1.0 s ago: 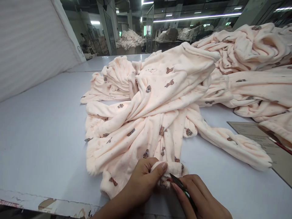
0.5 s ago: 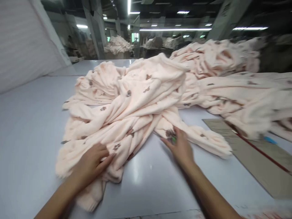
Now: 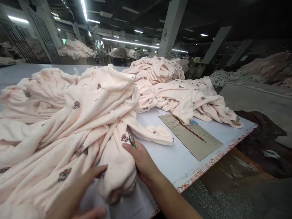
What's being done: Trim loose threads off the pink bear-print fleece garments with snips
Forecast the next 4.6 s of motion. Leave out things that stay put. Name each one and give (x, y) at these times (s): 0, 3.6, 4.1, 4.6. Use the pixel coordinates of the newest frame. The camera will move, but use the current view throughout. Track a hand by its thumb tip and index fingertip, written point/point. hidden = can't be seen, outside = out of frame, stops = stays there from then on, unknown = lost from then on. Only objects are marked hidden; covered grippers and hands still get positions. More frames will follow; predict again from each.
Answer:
green-handled thread snips: (131, 139) hidden hidden (160, 143)

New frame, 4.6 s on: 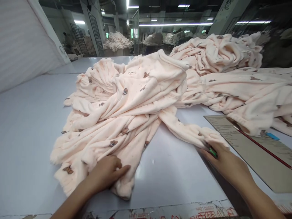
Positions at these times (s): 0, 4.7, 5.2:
pink bear-print fleece garment: (130, 111) (115, 117) (127, 124)
left hand: (129, 166)/(117, 176) (66, 111)/(76, 116) (84, 162)/(83, 171)

